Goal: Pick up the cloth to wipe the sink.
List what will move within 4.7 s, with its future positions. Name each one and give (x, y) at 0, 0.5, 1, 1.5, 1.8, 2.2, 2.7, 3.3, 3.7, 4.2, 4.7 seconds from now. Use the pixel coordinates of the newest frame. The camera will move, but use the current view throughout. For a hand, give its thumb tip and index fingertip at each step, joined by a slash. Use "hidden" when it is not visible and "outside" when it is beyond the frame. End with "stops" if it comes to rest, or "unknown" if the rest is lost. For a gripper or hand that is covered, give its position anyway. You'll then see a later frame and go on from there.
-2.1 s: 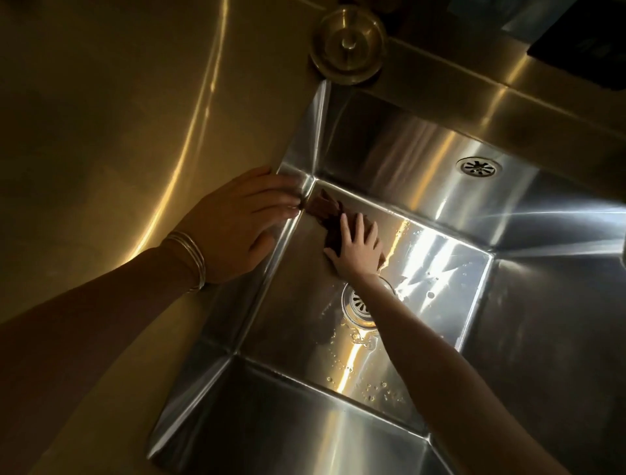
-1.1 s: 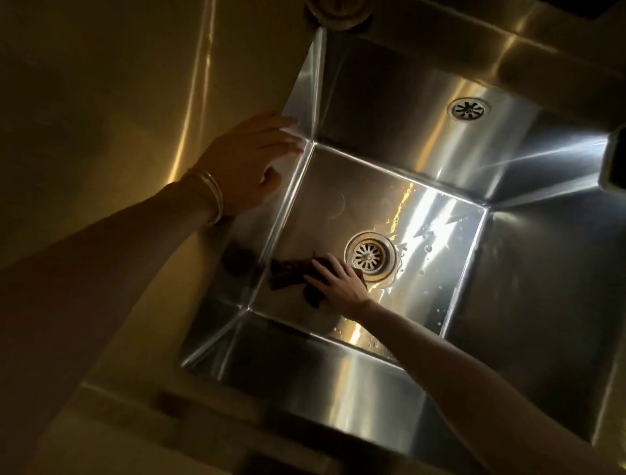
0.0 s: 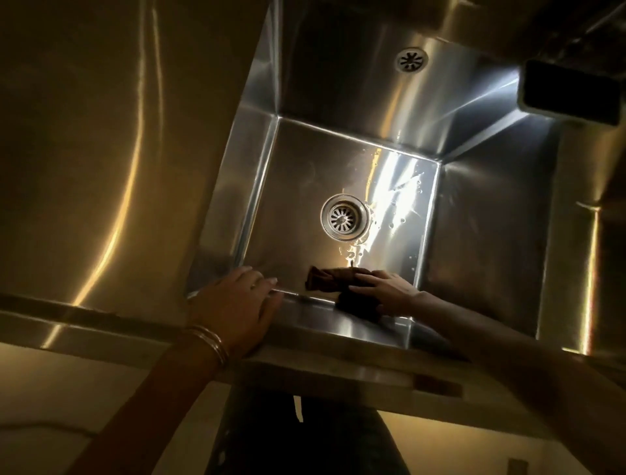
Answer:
reddish-brown cloth: (347, 285) (379, 295) (378, 283) (338, 282) (351, 276) (369, 279) (390, 272) (403, 254) (410, 229) (421, 178) (387, 169)
left hand: (285, 288)/(278, 279) (352, 294)/(382, 289) (353, 280)/(381, 274) (315, 291)/(334, 292) (341, 286)/(357, 298) (328, 276)/(358, 290) (366, 288)/(390, 289) (399, 256)/(426, 251) (393, 247)/(419, 218) (407, 182)/(429, 162) (381, 187)/(389, 163)
right hand: (371, 304)/(346, 284) (460, 366)/(433, 339) (453, 366)/(432, 337) (450, 368)/(431, 338) (453, 366)/(431, 339) (449, 369)/(430, 342) (457, 370)/(435, 344) (486, 282)/(474, 276) (491, 240)/(483, 236) (494, 247)/(485, 242) (496, 247)/(483, 245)

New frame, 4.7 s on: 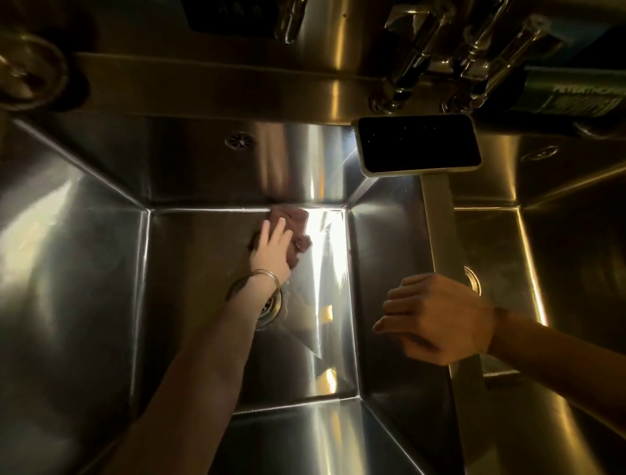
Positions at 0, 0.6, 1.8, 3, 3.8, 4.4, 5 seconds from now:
reddish-brown cloth: (289, 233) (270, 226) (317, 294) (314, 363) (284, 373) (222, 361) (219, 342)
left hand: (287, 256)/(289, 226) (265, 245)/(276, 226) (310, 353)/(340, 312) (287, 372)/(318, 378) (263, 385)/(293, 386) (192, 380)/(237, 376) (202, 362)/(236, 343)
right hand: (393, 344)/(383, 335) (395, 340)/(392, 334) (391, 336)/(391, 333) (390, 336)/(396, 332) (395, 340)/(396, 333) outside outside

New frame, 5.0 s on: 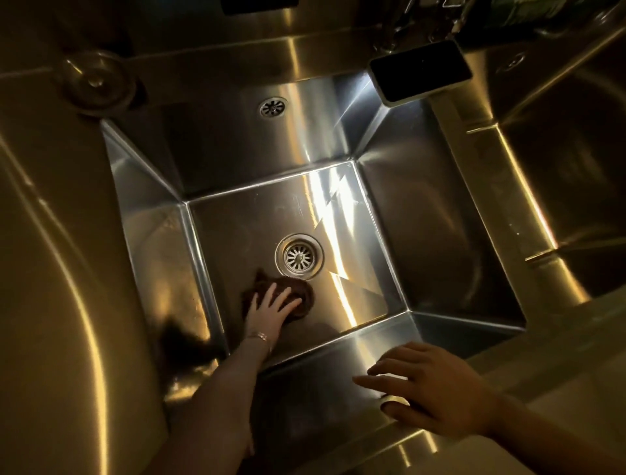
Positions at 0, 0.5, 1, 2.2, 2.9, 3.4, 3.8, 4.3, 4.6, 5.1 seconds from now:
reddish-brown cloth: (284, 297) (258, 197) (317, 226) (331, 203) (359, 278) (358, 346) (510, 346) (622, 314) (616, 323) outside
left hand: (275, 315)/(298, 293) (270, 212)/(269, 186) (310, 240)/(333, 224) (341, 223)/(350, 204) (353, 293)/(375, 285) (368, 349)/(373, 325) (486, 382)/(528, 350) (604, 335)/outside (587, 347)/outside (583, 382)/(527, 305)
right hand: (377, 401)/(352, 375) (368, 400)/(356, 385) (367, 374)/(351, 368) (377, 386)/(371, 392) (384, 402)/(358, 365) (398, 397)/(380, 369) outside/(613, 431) outside outside (610, 362)/(577, 320)

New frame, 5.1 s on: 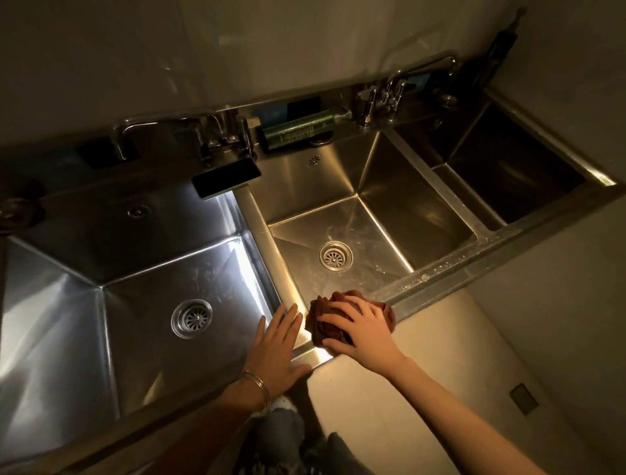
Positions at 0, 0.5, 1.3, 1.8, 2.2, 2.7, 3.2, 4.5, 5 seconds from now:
reddish-brown cloth: (349, 315) (371, 312) (430, 280) (431, 285) (466, 276) (495, 257) (519, 239) (393, 294) (496, 244)
left hand: (316, 360)/(299, 314) (335, 353)/(316, 310) (361, 343)/(318, 303) (397, 317)/(366, 284) (392, 317)/(365, 288) (404, 314)/(376, 280) (461, 280)/(434, 252) (361, 343)/(316, 306) (444, 292)/(416, 262)
right hand: (322, 339)/(318, 316) (343, 329)/(345, 311) (415, 300)/(406, 287) (411, 300)/(405, 283) (435, 272)/(442, 261) (469, 255)/(474, 247) (498, 245)/(493, 237) (379, 320)/(369, 301) (477, 255)/(477, 241)

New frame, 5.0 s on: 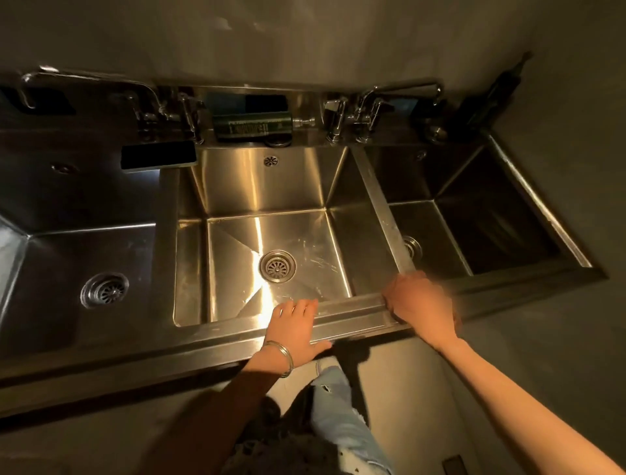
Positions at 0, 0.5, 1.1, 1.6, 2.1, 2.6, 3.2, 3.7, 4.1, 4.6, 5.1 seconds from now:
reddish-brown cloth: (419, 299) (390, 218) (371, 182) (367, 176) (359, 166) (337, 153) (320, 142) (315, 143) (318, 141) (320, 140) (296, 139)
green pump bottle: (253, 125) (253, 125) (253, 125) (253, 125) (253, 125) (256, 126) (250, 114) (222, 92) stops
round metal sink stopper: (278, 141) (278, 141) (278, 141) (278, 141) (278, 141) (278, 141) (278, 141) (278, 141) (278, 141) (277, 137) (251, 154)
left hand: (333, 336)/(319, 294) (401, 301)/(371, 281) (391, 248)/(373, 251) (391, 246)/(367, 238) (300, 173)/(289, 152) (271, 134)/(269, 104) (262, 119)/(251, 94) (235, 98)/(207, 85) (223, 107)/(209, 95) (275, 135)/(275, 129) (253, 160)/(250, 158)
right hand: (394, 304)/(402, 290) (370, 226)/(370, 213) (361, 196)/(357, 184) (361, 188)/(359, 173) (353, 181)/(349, 166) (328, 171)/(324, 153) (308, 155)/(310, 141) (303, 155)/(305, 141) (307, 155)/(308, 142) (312, 148)/(314, 130) (286, 139)/(289, 130)

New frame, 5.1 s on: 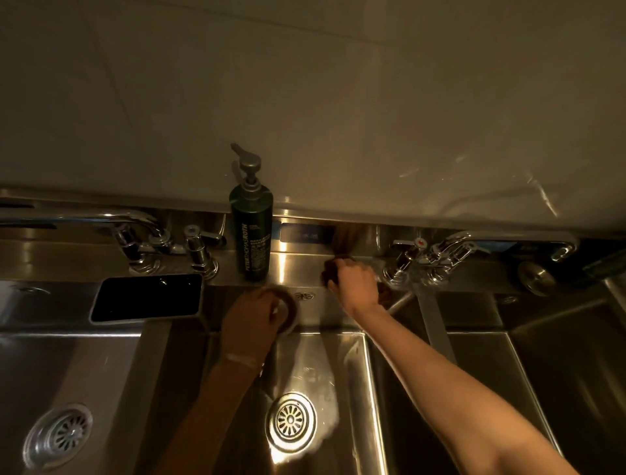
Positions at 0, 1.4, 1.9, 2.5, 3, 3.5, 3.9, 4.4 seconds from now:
reddish-brown cloth: (344, 277) (396, 348) (318, 291) (273, 275) (255, 275) (265, 282) (316, 339) (328, 351)
green pump bottle: (252, 228) (252, 228) (250, 224) (206, 330) (197, 356) (199, 310) (264, 253) (271, 226)
round metal sink stopper: (278, 309) (369, 270) stops
left hand: (280, 319)/(276, 315) (375, 268)/(372, 266) (266, 237)/(212, 204) (238, 350)/(209, 318) (219, 377)/(199, 345) (220, 331)/(194, 293) (285, 258)/(256, 222) (292, 239)/(261, 202)
right hand: (330, 277)/(336, 261) (388, 362)/(373, 337) (315, 309)/(308, 279) (255, 278)/(259, 260) (239, 274)/(242, 257) (250, 295)/(244, 276) (314, 350)/(302, 327) (327, 361)/(314, 337)

